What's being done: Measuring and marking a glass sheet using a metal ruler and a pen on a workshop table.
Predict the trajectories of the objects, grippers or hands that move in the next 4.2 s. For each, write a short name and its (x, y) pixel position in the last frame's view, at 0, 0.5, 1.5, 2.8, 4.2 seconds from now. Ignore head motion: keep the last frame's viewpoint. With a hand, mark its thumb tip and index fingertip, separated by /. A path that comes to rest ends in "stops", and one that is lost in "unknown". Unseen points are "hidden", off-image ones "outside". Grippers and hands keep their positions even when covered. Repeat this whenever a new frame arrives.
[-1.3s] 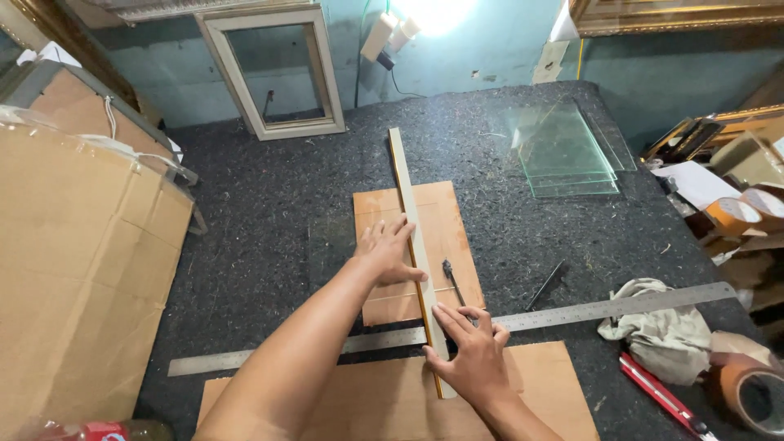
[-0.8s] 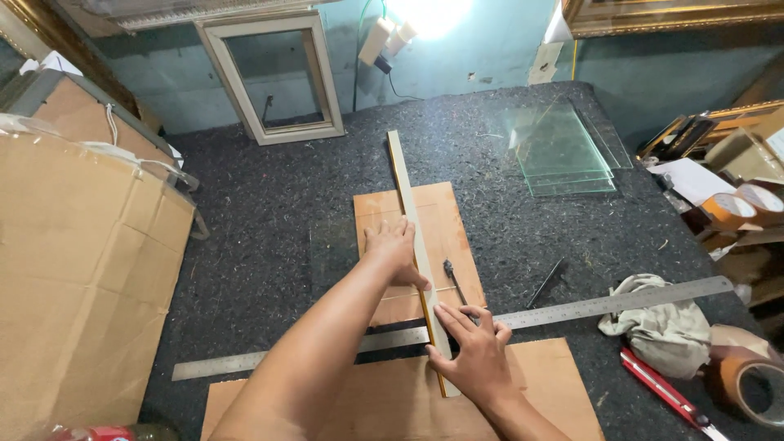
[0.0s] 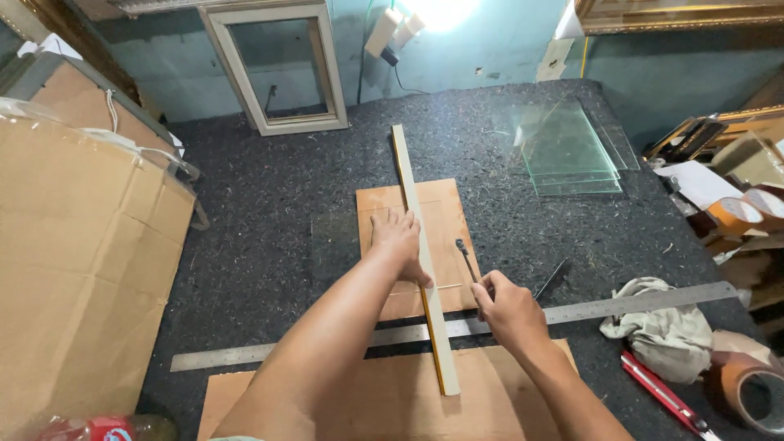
thin black-headed glass cutter: (470, 267) (446, 271) hidden (525, 284) (525, 284)
brown packing tape roll: (750, 391) (750, 391) (750, 391) outside (724, 376)
right hand: (473, 284)/(480, 298) (452, 281)/(460, 288) (505, 300)/(509, 306) (723, 371)/(708, 357) (483, 293)/(467, 294)

